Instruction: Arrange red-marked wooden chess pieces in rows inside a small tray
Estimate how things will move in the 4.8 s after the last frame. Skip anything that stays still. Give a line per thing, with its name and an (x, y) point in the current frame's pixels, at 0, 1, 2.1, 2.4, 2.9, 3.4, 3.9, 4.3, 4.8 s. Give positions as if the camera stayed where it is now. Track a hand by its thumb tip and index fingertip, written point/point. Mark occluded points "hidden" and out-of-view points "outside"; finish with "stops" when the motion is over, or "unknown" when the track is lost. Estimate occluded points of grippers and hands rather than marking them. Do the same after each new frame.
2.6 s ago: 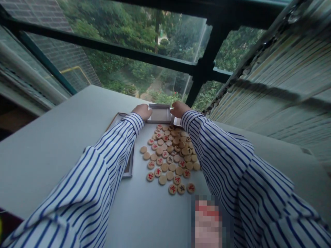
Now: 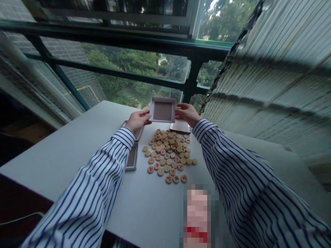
small white cardboard tray: (163, 110) (168, 118) (180, 120) (183, 121) (190, 126) (197, 132) (204, 136) (208, 139) (213, 142)
left hand: (152, 116)/(152, 113) (156, 119)/(156, 117) (168, 120)/(168, 119) (170, 121)/(170, 119) (177, 124)/(177, 122) (183, 129)/(182, 126) (190, 131)/(189, 129) (193, 134)/(191, 132) (200, 136)/(197, 135)
right hand: (175, 110)/(175, 106) (180, 119)/(179, 114) (194, 122)/(193, 115) (197, 124)/(196, 116) (205, 130)/(203, 122) (212, 136)/(210, 127) (221, 141)/(218, 132) (225, 146)/(222, 136) (230, 150)/(228, 139)

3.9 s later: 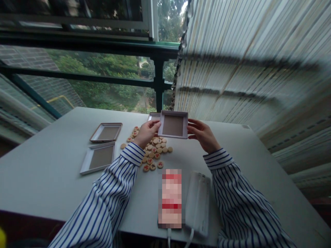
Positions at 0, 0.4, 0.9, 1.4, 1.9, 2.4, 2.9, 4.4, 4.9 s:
small white cardboard tray: (173, 125) (177, 128) (182, 130) (185, 129) (188, 131) (187, 136) (187, 138) (187, 146) (189, 149)
left hand: (161, 123)/(162, 122) (165, 125)/(164, 124) (171, 126)/(170, 126) (175, 126)/(174, 124) (178, 129)/(179, 127) (177, 132)/(175, 120) (176, 135)/(176, 122) (176, 142)/(180, 131) (178, 143)/(181, 134)
right hand: (188, 127)/(187, 120) (191, 130)/(190, 123) (196, 134)/(196, 125) (199, 134)/(199, 123) (200, 135)/(201, 122) (201, 139)/(201, 123) (200, 141)/(198, 127) (200, 151)/(195, 134) (201, 153)/(195, 138)

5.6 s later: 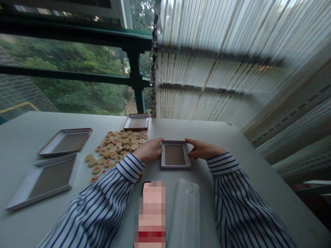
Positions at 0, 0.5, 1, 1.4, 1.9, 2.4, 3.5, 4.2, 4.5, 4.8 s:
small white cardboard tray: (175, 155) (175, 156) (175, 155) (176, 154) (175, 154) (175, 154) (169, 151) stops
left hand: (161, 149)/(163, 139) (162, 149)/(163, 140) (163, 150)/(165, 141) (163, 150)/(165, 140) (163, 149)/(165, 140) (162, 149)/(164, 139) (153, 133)/(154, 124) (134, 150)/(134, 147) (122, 151)/(123, 149) (129, 155)/(129, 152)
right hand: (188, 156)/(183, 141) (189, 157)/(182, 145) (189, 157)/(184, 143) (189, 156)/(183, 144) (189, 155)/(183, 143) (189, 153)/(184, 139) (188, 133)/(183, 124) (179, 138)/(173, 130) (171, 145)/(165, 137) (158, 150)/(152, 143)

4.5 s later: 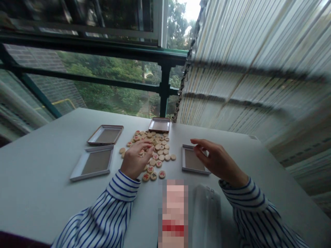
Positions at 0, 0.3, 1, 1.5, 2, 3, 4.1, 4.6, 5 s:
round wooden chess piece with red character: (162, 174) (162, 174) (162, 174) (162, 174) (161, 174) (162, 169) (166, 164) (168, 163) (170, 162)
left hand: (152, 149)/(152, 147) (157, 153)/(157, 151) (161, 174)/(163, 167) (161, 177)/(165, 170) (161, 177)/(165, 171) (162, 171)/(163, 168) (167, 166)/(167, 162) (168, 165)/(169, 161) (171, 165)/(172, 161)
right hand: (197, 150)/(190, 142) (185, 152)/(179, 146) (182, 163)/(179, 161) (180, 165)/(175, 160) (181, 166)/(176, 160) (181, 167)/(176, 160) (179, 163)/(175, 160) (180, 162)/(176, 160) (179, 160)/(177, 159)

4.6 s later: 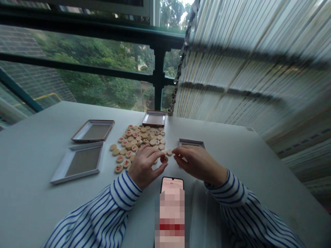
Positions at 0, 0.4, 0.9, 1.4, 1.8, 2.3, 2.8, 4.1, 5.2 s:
round wooden chess piece with red character: (164, 159) (166, 158) (169, 160) (170, 161) (170, 161) (171, 158) stops

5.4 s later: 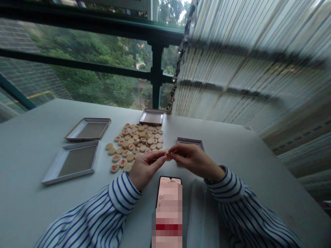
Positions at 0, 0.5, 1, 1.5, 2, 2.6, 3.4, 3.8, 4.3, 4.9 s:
round wooden chess piece with red character: (169, 156) (167, 156) (168, 156) (169, 157) (169, 157) (178, 153) (193, 146) (201, 147) (203, 152) (201, 157)
left hand: (166, 158)/(168, 153) (165, 157)/(167, 152) (166, 157)/(167, 153) (167, 158)/(168, 155) (166, 158)/(169, 154) (172, 161)/(173, 157) (178, 162)/(179, 161) stops
right hand: (172, 156)/(168, 156) (171, 161)/(166, 155) (169, 162)/(166, 155) (171, 163)/(169, 158) (173, 162)/(171, 159) (181, 157)/(180, 155) (197, 151)/(193, 148) (204, 152)/(199, 150) (205, 155)/(200, 155) (202, 159)/(201, 161)

